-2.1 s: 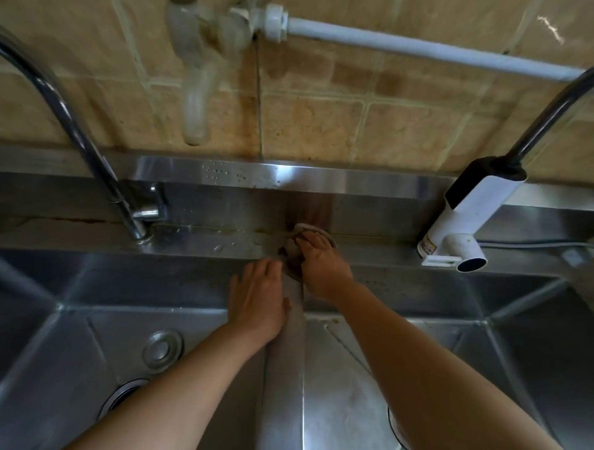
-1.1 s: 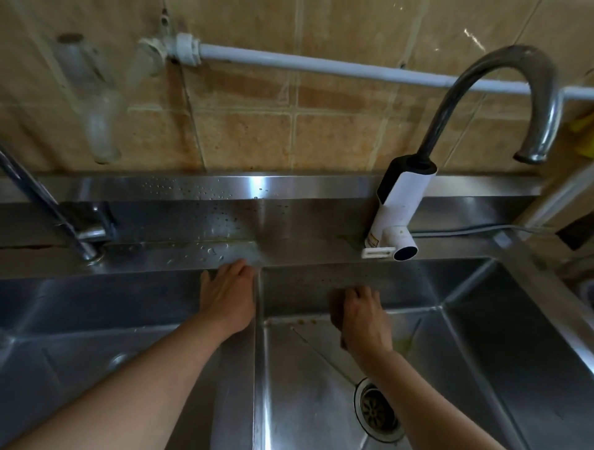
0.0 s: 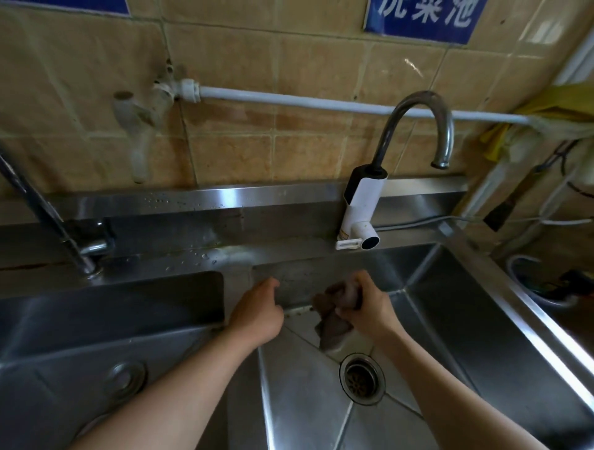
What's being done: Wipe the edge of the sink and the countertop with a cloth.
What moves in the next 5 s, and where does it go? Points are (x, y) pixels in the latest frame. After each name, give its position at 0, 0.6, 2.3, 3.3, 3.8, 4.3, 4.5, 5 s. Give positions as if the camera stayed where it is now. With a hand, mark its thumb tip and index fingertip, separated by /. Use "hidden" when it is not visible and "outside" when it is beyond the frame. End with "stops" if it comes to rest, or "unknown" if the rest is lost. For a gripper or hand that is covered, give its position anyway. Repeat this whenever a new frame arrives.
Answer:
gray-brown cloth: (336, 311) (370, 347) (367, 377) (370, 370) stops
left hand: (277, 301)/(278, 278) (354, 302)/(375, 340) (350, 361)/(351, 371) (358, 361)/(362, 368) unknown
right hand: (337, 311)/(347, 290) (367, 329)/(372, 341) (363, 359)/(361, 364) (367, 345)/(361, 356) (361, 357)/(354, 360) (359, 359)/(361, 365) (359, 358)/(359, 366) (375, 341)/(369, 356)

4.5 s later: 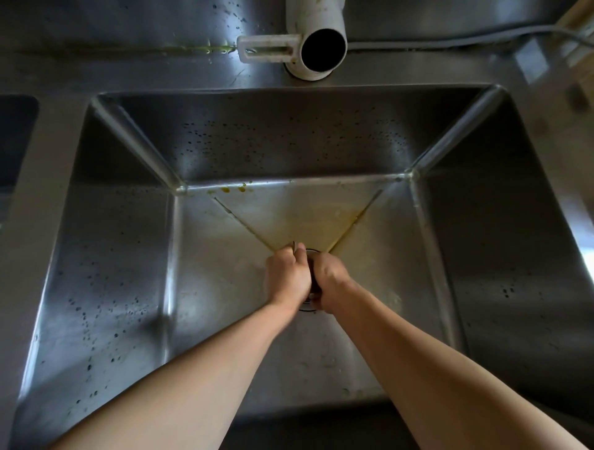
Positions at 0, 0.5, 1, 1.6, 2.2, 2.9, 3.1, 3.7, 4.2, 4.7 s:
gray-brown cloth: (312, 276) (305, 278) (304, 263) (223, 175) outside (342, 25) (356, 15) outside (270, 39) (296, 102)
left hand: (297, 241)/(297, 253) (274, 254)/(279, 271) (270, 228)/(280, 242) (179, 139)/(223, 103) (164, 116)/(193, 80) (170, 113)/(198, 99) (169, 112)/(195, 95) (173, 115)/(191, 93) (180, 118)/(192, 86) (188, 124)/(192, 93)
right hand: (302, 256)/(296, 267) (324, 240)/(313, 258) (322, 253)/(324, 239) (249, 183)/(253, 155) outside outside/(376, 1) outside (291, 27)/outside (285, 52)/(287, 24) (309, 81)/(311, 97)

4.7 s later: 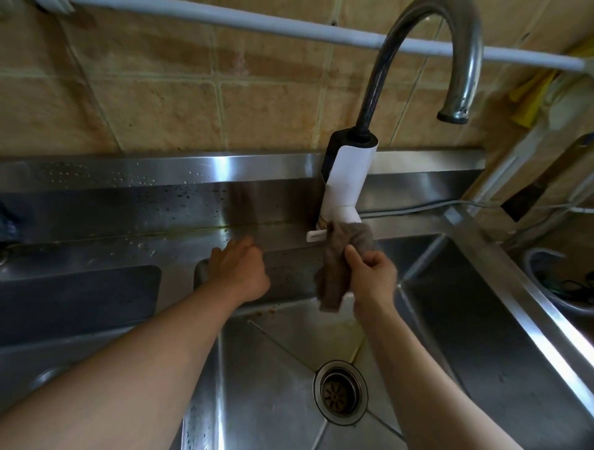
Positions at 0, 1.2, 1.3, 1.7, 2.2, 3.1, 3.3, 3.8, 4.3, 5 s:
gray-brown cloth: (340, 260) (352, 198) (350, 198) (355, 212) (349, 208) (348, 208) (380, 224) (347, 186) (358, 160) (347, 195)
right hand: (347, 249)/(349, 257) (330, 204)/(346, 198) (329, 208)/(347, 199) (342, 206)/(359, 204) (332, 209)/(363, 196) (333, 217)/(347, 214) (376, 210)/(385, 213) (338, 192)/(356, 183) (344, 155)/(364, 156) (323, 219)/(365, 196)

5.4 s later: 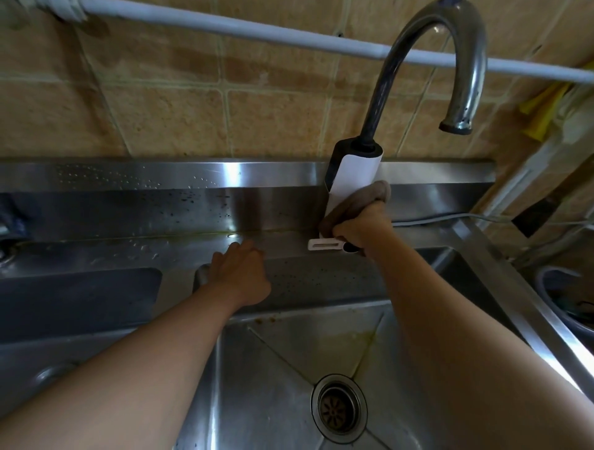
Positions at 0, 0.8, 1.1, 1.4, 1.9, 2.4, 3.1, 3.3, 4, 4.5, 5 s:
gray-brown cloth: (354, 207) (357, 259) (275, 267) (276, 164) (221, 177) (142, 176) (138, 196) (85, 206) (258, 208) (293, 193) (280, 206)
left hand: (264, 278)/(266, 251) (211, 290)/(223, 239) (129, 290)/(149, 232) (105, 262)/(99, 197) (88, 252)/(73, 178) outside outside outside (108, 245)/(110, 176) (159, 233)/(169, 171) (152, 237)/(168, 180)
right hand: (331, 231)/(350, 218) (335, 274)/(340, 262) (269, 277)/(285, 258) (247, 201)/(277, 176) (215, 195)/(228, 175) (144, 195)/(150, 165) (136, 202)/(141, 184) (66, 218)/(73, 195) (255, 209)/(286, 200) (286, 196)/(313, 185) (279, 208)/(297, 194)

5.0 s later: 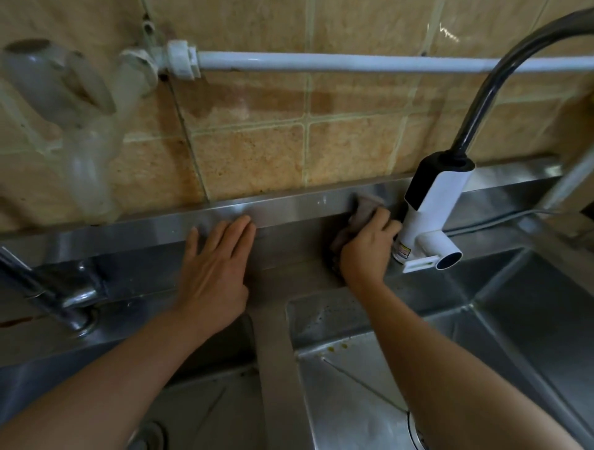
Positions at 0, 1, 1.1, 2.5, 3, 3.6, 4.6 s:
gray-brown cloth: (357, 230) (283, 276) (337, 265) (173, 306) (200, 299) (159, 290) (217, 302)
left hand: (240, 282)/(250, 221) (170, 343)/(189, 303) (148, 358)/(165, 320) (40, 396)/(52, 354) (93, 372)/(106, 320) (44, 389)/(65, 340) (115, 368)/(134, 311)
right hand: (357, 232)/(373, 216) (280, 289)/(277, 271) (328, 275)/(333, 263) (149, 333)/(162, 293) (190, 325)/(194, 288) (159, 293)/(188, 255) (216, 313)/(205, 281)

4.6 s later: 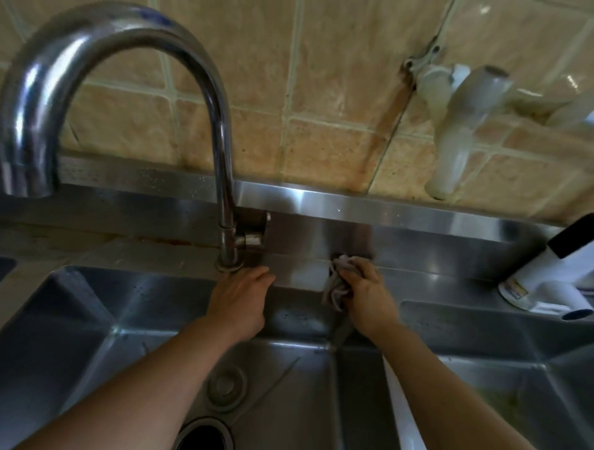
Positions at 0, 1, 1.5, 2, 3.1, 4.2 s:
gray-brown cloth: (343, 279) (446, 251) (368, 263) (439, 277) (387, 362) outside
left hand: (258, 304)/(277, 264) (266, 293)/(276, 283) (267, 296)/(274, 284) (271, 292)/(275, 282) (333, 344)/(345, 294) (402, 433)/(398, 373)
right hand: (340, 288)/(335, 258) (443, 254)/(478, 243) (388, 253)/(399, 248) (437, 279)/(445, 268) (381, 384)/(389, 340) outside/(437, 440)

